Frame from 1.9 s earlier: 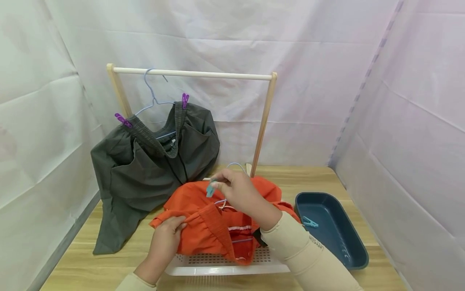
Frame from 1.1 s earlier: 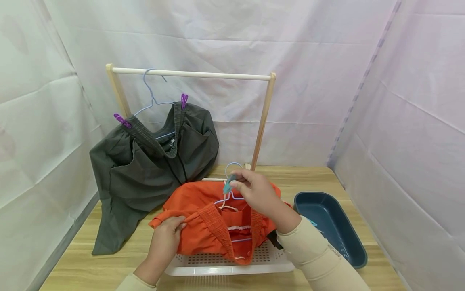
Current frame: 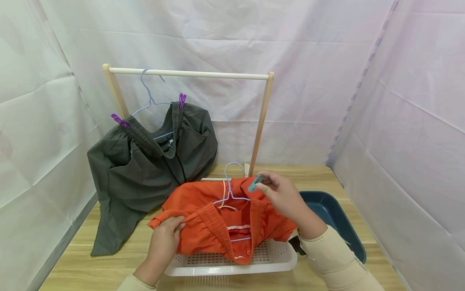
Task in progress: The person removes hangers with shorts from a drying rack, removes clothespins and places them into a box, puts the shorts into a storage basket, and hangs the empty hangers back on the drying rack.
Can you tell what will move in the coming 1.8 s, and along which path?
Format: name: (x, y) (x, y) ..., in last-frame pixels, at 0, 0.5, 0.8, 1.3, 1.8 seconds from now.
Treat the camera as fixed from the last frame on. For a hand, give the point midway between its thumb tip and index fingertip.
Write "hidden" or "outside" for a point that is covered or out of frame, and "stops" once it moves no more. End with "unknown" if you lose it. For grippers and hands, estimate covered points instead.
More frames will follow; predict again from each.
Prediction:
teal clothespin: (255, 184) (272, 185) (282, 187) (297, 192) (311, 201)
right hand: (255, 183) (273, 185) (283, 186) (297, 190) (311, 202)

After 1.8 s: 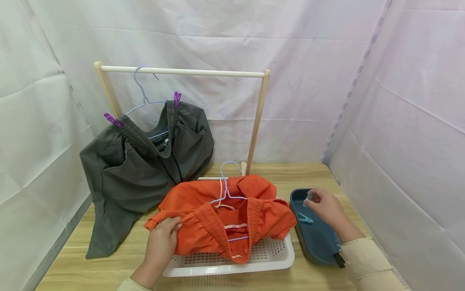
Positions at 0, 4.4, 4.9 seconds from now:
teal clothespin: (308, 199) hidden (322, 233)
right hand: (308, 200) (319, 229) unknown

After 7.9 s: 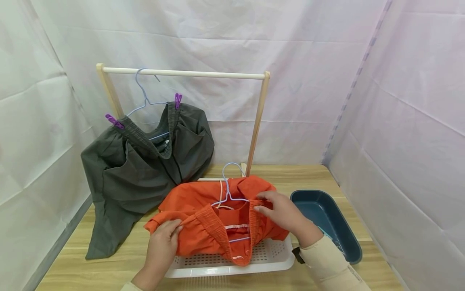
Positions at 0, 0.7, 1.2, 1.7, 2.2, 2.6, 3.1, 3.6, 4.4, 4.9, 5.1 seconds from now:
orange shorts: (220, 219) (220, 220) (220, 219) (221, 219) (222, 218) (222, 217) (222, 215) (222, 213) (222, 212) stops
light blue wire hanger: (229, 209) (230, 210) (232, 210) (233, 210) (235, 210) (236, 207) (238, 203) (240, 199) (246, 195) (250, 192) (252, 190)
left hand: (182, 227) (182, 227) (183, 225) (191, 220) (206, 214) (210, 209) (213, 203) (216, 198) (216, 193) (211, 189) (207, 187)
right hand: (255, 206) (251, 208) (253, 210) (255, 209) (255, 209) (257, 207) (260, 203) (263, 200) (268, 196) (272, 193) (274, 193)

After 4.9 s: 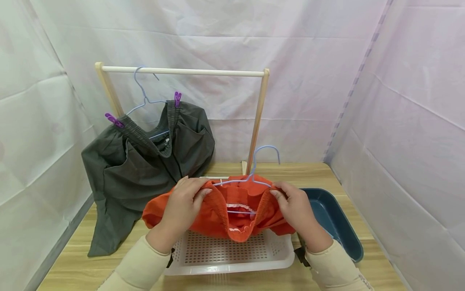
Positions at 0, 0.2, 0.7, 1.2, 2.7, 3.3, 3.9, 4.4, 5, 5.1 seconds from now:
light blue wire hanger: (249, 191) (252, 189) (253, 187) (258, 186) (271, 178) (269, 174) (261, 172) (256, 173) (251, 174) (250, 174)
left hand: (210, 187) (206, 185) (198, 183) (187, 179) (178, 176) (195, 180) (219, 190) (230, 203) (229, 219) (227, 222)
right hand: (272, 192) (273, 192) (276, 191) (279, 189) (290, 185) (287, 181) (281, 180) (277, 179) (271, 179) (270, 179)

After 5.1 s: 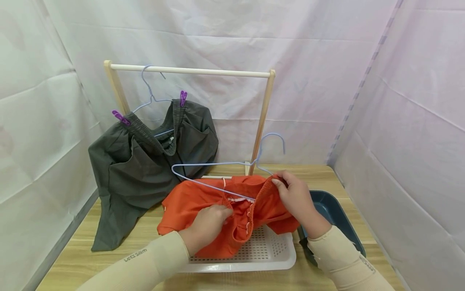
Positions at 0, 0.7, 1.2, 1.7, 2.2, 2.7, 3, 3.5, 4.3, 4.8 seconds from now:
light blue wire hanger: (253, 175) (247, 182) (245, 185) (244, 186) (244, 187) (244, 187) (244, 188) (242, 190) (241, 189) (239, 187)
left hand: (230, 221) (227, 230) (223, 231) (216, 229) (209, 210) (184, 185) (182, 182) (187, 188) (187, 191) (183, 190)
right hand: (273, 180) (268, 186) (268, 189) (265, 190) (265, 190) (265, 191) (265, 192) (265, 193) (263, 192) (261, 190)

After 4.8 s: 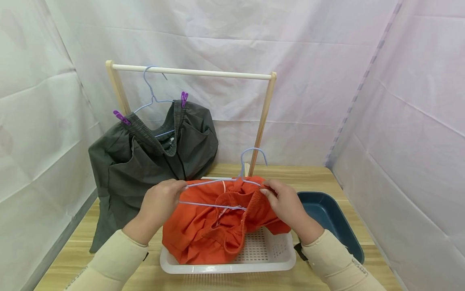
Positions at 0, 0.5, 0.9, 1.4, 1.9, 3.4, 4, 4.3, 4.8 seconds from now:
light blue wire hanger: (240, 188) (237, 186) (234, 186) (227, 185) (217, 183) (200, 184) (187, 182) (180, 177) (179, 171)
left hand: (184, 190) (180, 188) (177, 187) (170, 188) (159, 185) (141, 184) (128, 185) (122, 186) (123, 186)
right hand: (262, 192) (258, 190) (256, 190) (256, 191) (258, 193) (260, 198) (270, 197) (270, 199) (252, 206)

